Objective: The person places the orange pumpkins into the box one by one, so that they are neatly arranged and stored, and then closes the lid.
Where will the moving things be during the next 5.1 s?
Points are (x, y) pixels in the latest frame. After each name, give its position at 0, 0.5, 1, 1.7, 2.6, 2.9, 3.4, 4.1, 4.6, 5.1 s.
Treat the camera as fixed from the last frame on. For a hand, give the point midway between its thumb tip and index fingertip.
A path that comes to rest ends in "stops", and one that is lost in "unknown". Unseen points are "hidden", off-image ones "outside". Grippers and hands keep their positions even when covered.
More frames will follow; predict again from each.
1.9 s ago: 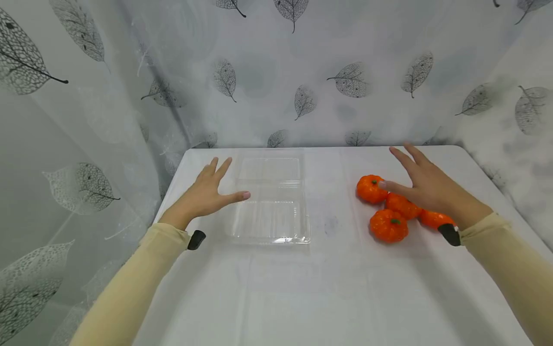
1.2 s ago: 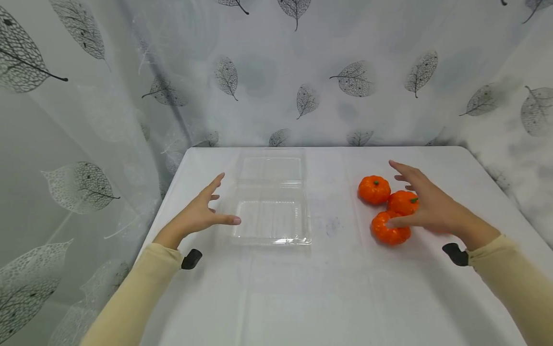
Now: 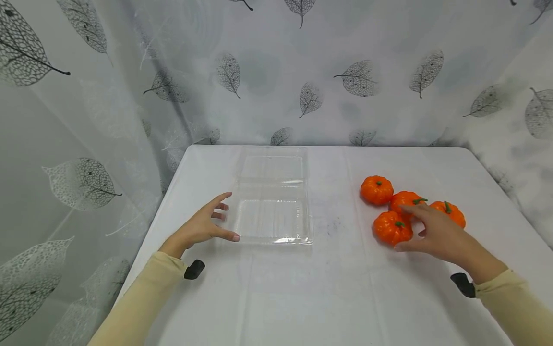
small orange pumpkin: (392, 228) (383, 233) (382, 233) (369, 237) (325, 220) (306, 205) (289, 176) (275, 197) (272, 203) (276, 207)
right hand: (399, 228) (390, 234) (388, 234) (373, 236) (331, 219) (313, 204) (298, 176) (281, 195) (277, 203) (280, 207)

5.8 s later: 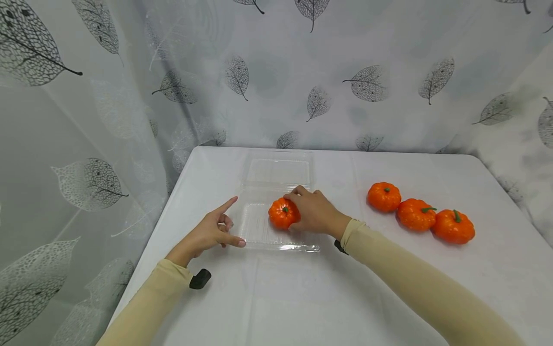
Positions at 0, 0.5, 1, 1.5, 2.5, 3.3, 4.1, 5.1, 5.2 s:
small orange pumpkin: (283, 213) (283, 214) (284, 214) (283, 214) (264, 210) stops
right hand: (289, 213) (291, 211) (296, 203) (297, 214) (275, 213) (288, 207) (360, 165) (396, 172) (395, 174)

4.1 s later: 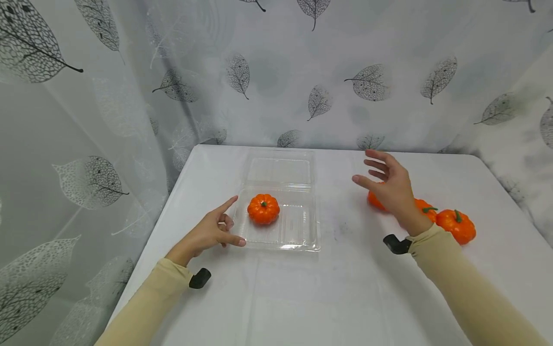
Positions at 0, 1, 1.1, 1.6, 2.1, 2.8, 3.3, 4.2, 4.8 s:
small orange pumpkin: (378, 199) (378, 199) (378, 199) (378, 199) (383, 196) (375, 198) (359, 196) (334, 193) (324, 185)
right hand: (362, 165) (397, 172) (396, 174) (391, 189) (388, 195) (379, 197) (363, 195) (341, 190) (332, 184)

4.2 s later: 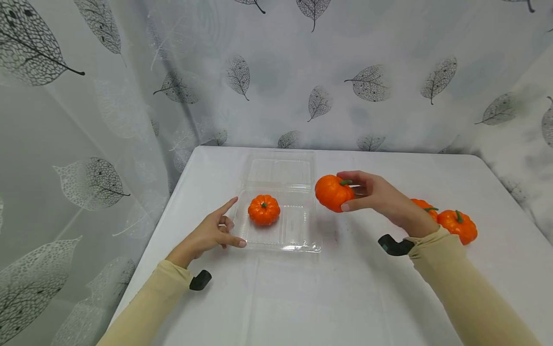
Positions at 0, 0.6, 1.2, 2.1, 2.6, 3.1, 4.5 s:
small orange pumpkin: (334, 193) (324, 185) (305, 198) (298, 209) stops
right hand: (342, 191) (332, 184) (312, 196) (302, 210) (300, 215) (301, 212) (320, 209)

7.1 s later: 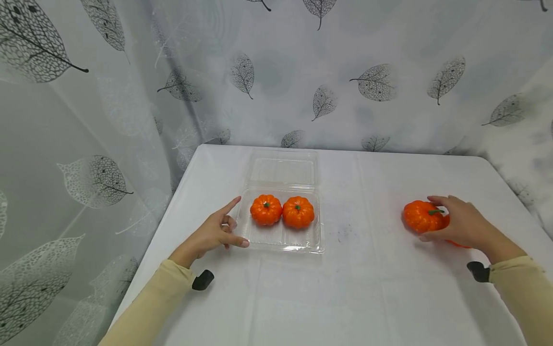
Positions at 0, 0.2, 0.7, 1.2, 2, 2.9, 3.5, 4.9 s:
small orange pumpkin: (423, 217) (423, 217) (418, 219) (396, 222) (364, 231) (326, 219) (298, 210) (267, 230)
right hand: (426, 219) (426, 220) (421, 221) (400, 222) (368, 229) (334, 214) (308, 208) (275, 226)

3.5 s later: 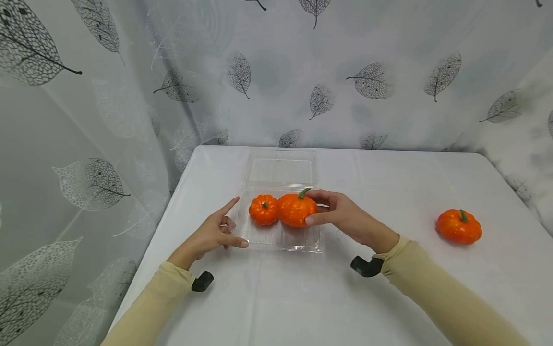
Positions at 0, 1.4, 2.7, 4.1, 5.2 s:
small orange pumpkin: (296, 210) (266, 230) (262, 230) stops
right hand: (306, 208) (273, 226) (274, 228) (277, 230) (367, 230)

